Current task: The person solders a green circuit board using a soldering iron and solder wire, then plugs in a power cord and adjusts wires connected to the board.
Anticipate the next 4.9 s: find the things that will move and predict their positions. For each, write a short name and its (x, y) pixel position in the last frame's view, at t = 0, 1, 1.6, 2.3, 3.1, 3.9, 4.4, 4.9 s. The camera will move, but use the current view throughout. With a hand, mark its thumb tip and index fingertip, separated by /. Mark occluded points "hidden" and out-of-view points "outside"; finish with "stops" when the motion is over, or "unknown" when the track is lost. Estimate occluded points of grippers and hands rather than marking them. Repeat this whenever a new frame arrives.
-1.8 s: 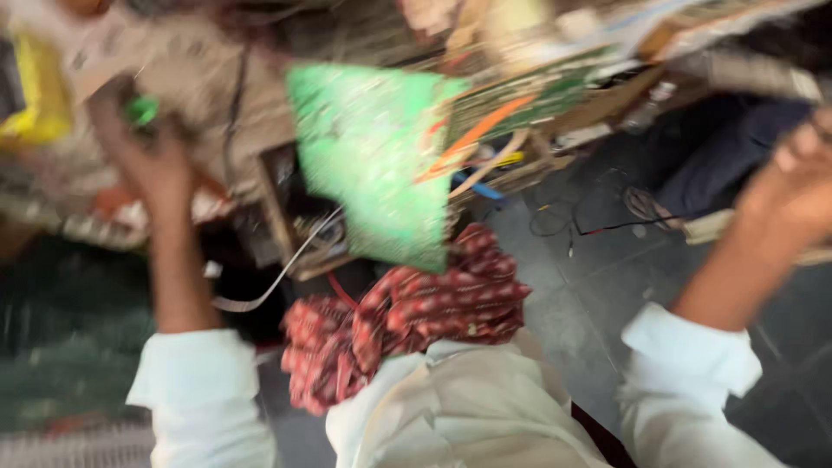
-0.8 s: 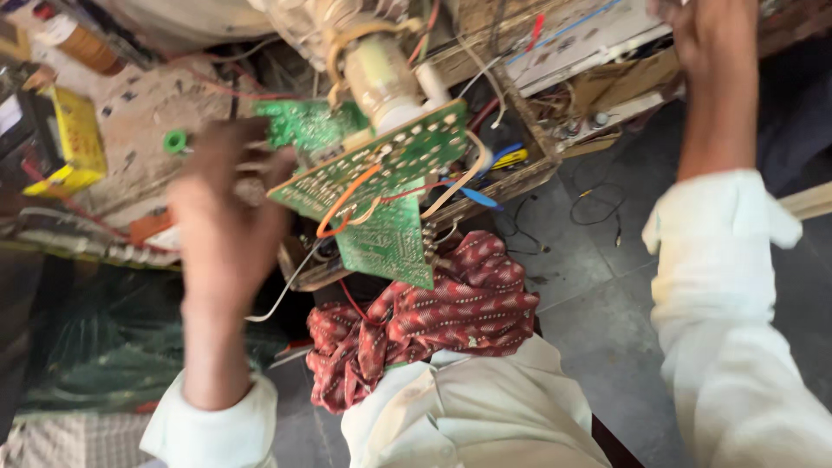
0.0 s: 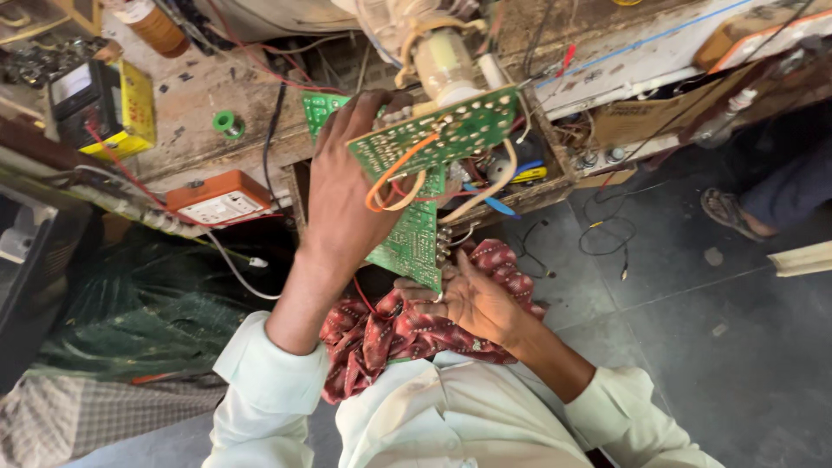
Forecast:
large green and tan circuit board: (397, 202) (403, 164) (435, 149) (429, 150) (427, 146) (451, 145) (447, 138) (454, 126)
left hand: (411, 161)/(411, 117) (352, 255)/(284, 206) (383, 226)/(343, 188) (392, 228)/(353, 191) (396, 228)/(354, 192) (385, 226)/(346, 187) (377, 223)/(346, 187) (373, 220)/(339, 181)
right hand: (462, 248)/(409, 267) (479, 246)/(492, 203) (504, 186)/(518, 151) (525, 153)/(514, 141) (509, 110)/(515, 96) (469, 95)/(478, 79) (405, 78)/(418, 63) (399, 65)/(409, 60)

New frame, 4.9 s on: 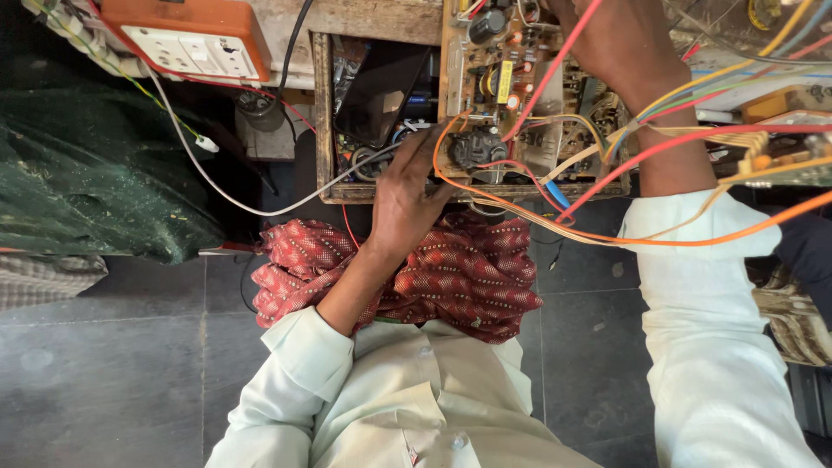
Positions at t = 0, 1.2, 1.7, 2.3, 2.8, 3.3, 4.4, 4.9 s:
large green and tan circuit board: (533, 94) (525, 93) (514, 89) (523, 97) (537, 109) (556, 99) (537, 83) (521, 67)
left hand: (454, 182)/(444, 123) (450, 181)/(434, 120) (446, 177)/(435, 118) (458, 183)/(440, 131) (473, 186)/(455, 125) (488, 187)/(472, 114) (471, 155)/(445, 91) (480, 138)/(463, 82)
right hand: (559, 4)/(570, 3) (584, 18)/(585, 20) unknown

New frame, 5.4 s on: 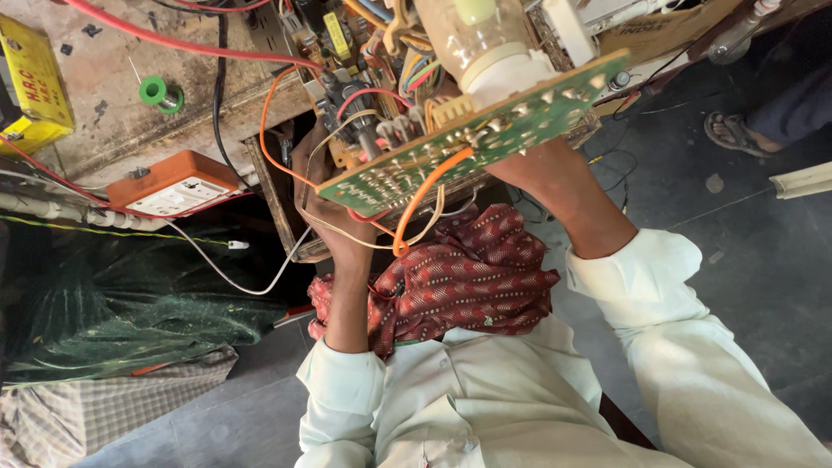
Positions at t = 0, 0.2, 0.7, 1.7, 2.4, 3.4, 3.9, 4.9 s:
large green and tan circuit board: (377, 72) (382, 74) (381, 69) (379, 72) (385, 74) (398, 10) outside (400, 40)
left hand: (367, 163)/(329, 129) (371, 157)/(325, 125) (378, 151)/(323, 115) (357, 187)/(346, 175) (367, 166)/(343, 148) (321, 110)/(340, 133) (315, 103)/(332, 119) (322, 174)/(333, 195)
right hand: (466, 130)/(466, 118) (472, 128)/(472, 107) (471, 122)/(472, 105) (542, 87)/(533, 81) (549, 73)/(579, 44) (547, 17)/outside (542, 3)/outside (628, 45)/(641, 21)

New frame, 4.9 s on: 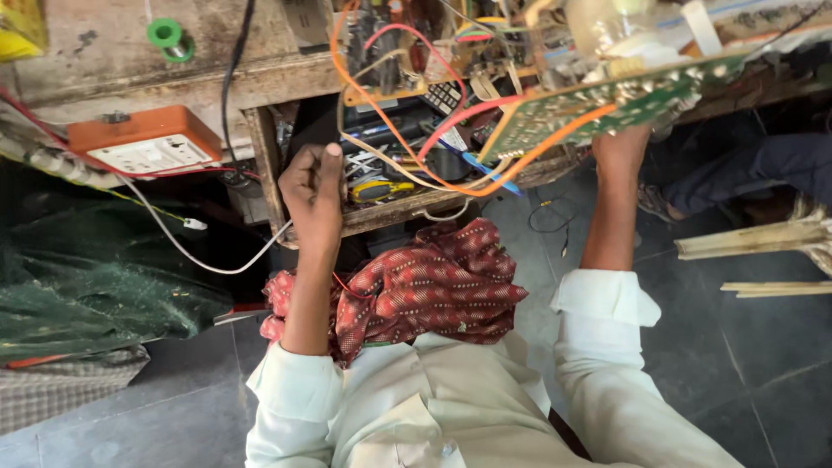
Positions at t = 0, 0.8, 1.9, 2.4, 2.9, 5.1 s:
left hand: (335, 146)/(339, 170) (428, 179)/(424, 157) (436, 111)/(464, 95) (506, 122)/(515, 96) (508, 91)/(518, 88) (397, 287)/(410, 286)
right hand: (604, 96)/(615, 79) (577, 91)/(591, 63) (551, 60)/(557, 39) unknown

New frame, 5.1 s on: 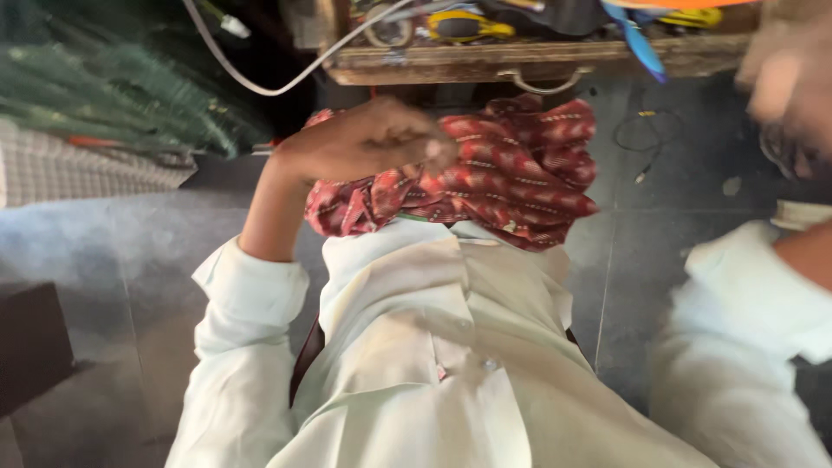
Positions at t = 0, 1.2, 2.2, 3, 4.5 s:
black power cord with plug: hidden hidden (273, 150) (338, 186) (401, 160)
left hand: (436, 149)/(451, 154) (306, 50)/(300, 48) (293, 197)/(293, 208) (285, 208)/(282, 202) (189, 217)/(193, 215)
right hand: (680, 159)/(673, 103) (483, 184)/(488, 185) (451, 188)/(444, 166) (373, 194)/(381, 188) (604, 137)/(606, 133)

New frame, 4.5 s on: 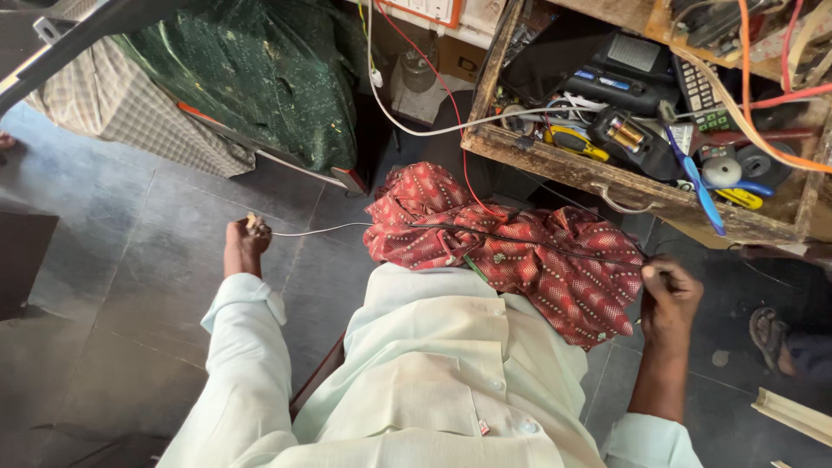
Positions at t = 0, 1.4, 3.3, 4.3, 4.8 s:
black power cord with plug: (449, 229) (423, 226) (459, 225) stops
left hand: (254, 206)/(259, 206) (383, 2)/(391, 18) outside outside outside
right hand: (644, 269)/(646, 267) (625, 266)/(627, 246) (618, 270)/(623, 249) (818, 138)/outside outside

